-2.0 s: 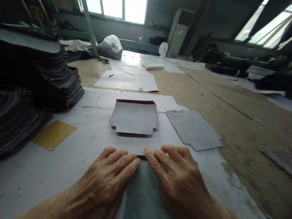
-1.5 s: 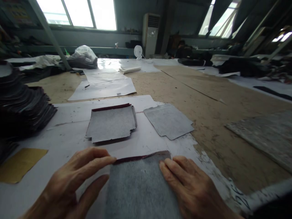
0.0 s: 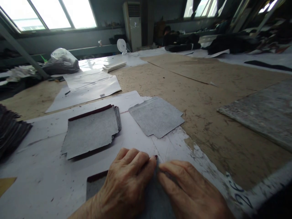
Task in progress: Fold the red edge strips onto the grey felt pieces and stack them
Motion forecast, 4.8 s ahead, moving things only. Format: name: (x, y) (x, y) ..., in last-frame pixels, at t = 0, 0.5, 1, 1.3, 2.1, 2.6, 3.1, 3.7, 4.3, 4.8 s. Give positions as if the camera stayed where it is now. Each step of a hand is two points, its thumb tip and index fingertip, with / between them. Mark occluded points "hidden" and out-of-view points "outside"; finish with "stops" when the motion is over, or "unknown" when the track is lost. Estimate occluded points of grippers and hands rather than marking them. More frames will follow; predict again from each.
grey felt piece with red edge: (135, 198) (138, 202) (142, 204) (142, 205) (129, 191) (115, 167) (93, 139) (102, 132) (101, 135) (88, 130)
grey felt piece with red edge: (156, 116) (156, 116) (156, 116) (156, 116) (156, 116) (156, 116) (156, 116) (156, 116) (156, 116) (155, 110)
left hand: (148, 171)/(159, 161) (143, 169)/(157, 161) (131, 177)/(146, 165) (121, 176)/(142, 161) (115, 172)/(122, 174) (91, 166)/(94, 175) (63, 119)/(68, 121) (92, 110)/(97, 106) (100, 110)/(103, 110) (113, 114)/(111, 109)
right hand: (174, 186)/(157, 174) (174, 173)/(157, 165) (169, 178)/(148, 167) (167, 169)/(146, 164) (131, 166)/(136, 179) (125, 147)/(132, 155) (103, 107)/(106, 111) (104, 104)/(109, 105) (139, 121)/(137, 118) (158, 123)/(153, 124)

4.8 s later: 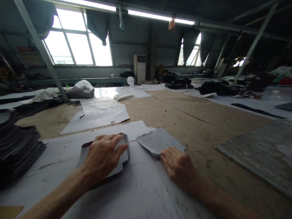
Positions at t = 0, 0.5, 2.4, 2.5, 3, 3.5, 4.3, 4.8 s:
grey felt piece with red edge: (161, 143) (161, 149) outside outside outside outside outside outside
left hand: (127, 145)/(124, 139) (161, 169)/(165, 165) outside/(130, 199) outside/(131, 196) (122, 214)/(135, 206) outside/(134, 208) outside/(126, 210) outside
right hand: (164, 156)/(159, 157) (167, 151)/(167, 160) outside outside/(135, 214) (147, 198)/(137, 200) (146, 209)/(136, 205) (141, 215)/(130, 212) outside/(124, 212)

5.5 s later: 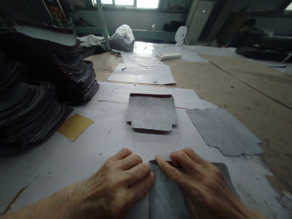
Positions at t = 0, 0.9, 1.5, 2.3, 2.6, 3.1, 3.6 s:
grey felt piece with red edge: (182, 195) (193, 206) (211, 214) (213, 203) (218, 204) (212, 206) (219, 209)
left hand: (145, 191)/(158, 180) (144, 185)/(162, 183) (213, 170)/(225, 167) (216, 184)/(236, 174) (218, 186)/(231, 173) (219, 188)/(228, 180) (202, 180)/(225, 173)
right hand: (181, 172)/(158, 158) (212, 201)/(190, 178) (259, 217)/(221, 190) (255, 202)/(227, 176) (272, 200)/(254, 178) (268, 205)/(232, 174) (263, 199)/(239, 177)

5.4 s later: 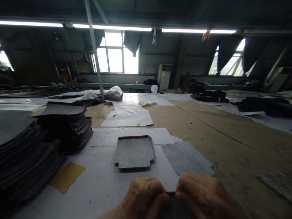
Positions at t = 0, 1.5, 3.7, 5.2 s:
grey felt piece with red edge: (171, 208) (137, 152) (133, 152) (133, 152)
grey felt piece with red edge: (187, 159) (187, 159) outside outside
left hand: (163, 197)/(162, 208) (138, 156)/(139, 145) (159, 203)/(160, 200) (160, 210)/(176, 207)
right hand: (180, 188)/(188, 205) (147, 136)/(143, 134) outside (198, 214)/(186, 207)

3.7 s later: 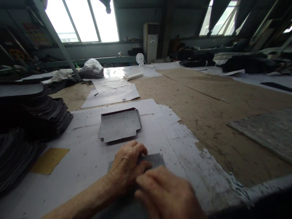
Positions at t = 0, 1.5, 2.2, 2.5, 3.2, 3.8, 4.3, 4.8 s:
grey felt piece with red edge: (135, 186) (144, 186) (147, 187) (144, 188) (136, 191) (130, 190) (126, 187) (127, 187)
left hand: (145, 160)/(146, 158) (145, 165)/(160, 159) (136, 162)/(150, 155) (130, 163)/(144, 159) (136, 168)/(140, 168) (111, 165)/(124, 168) (111, 165)/(118, 168) (103, 167)/(112, 168)
right hand: (142, 188)/(138, 191) (177, 160)/(168, 157) (174, 168)/(161, 161) (170, 169)/(155, 164) (149, 167)/(141, 164) (147, 168)/(137, 162) (128, 164)/(124, 164) (129, 166)/(119, 161)

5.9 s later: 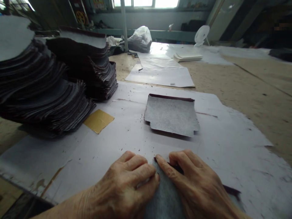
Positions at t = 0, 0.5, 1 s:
grey felt piece with red edge: (182, 200) (184, 208) (191, 211)
left hand: (151, 187)/(162, 180) (148, 196)/(163, 187) (153, 180)/(170, 175)
right hand: (178, 173)/(159, 159) (182, 169)/(171, 166) (180, 182)/(177, 189)

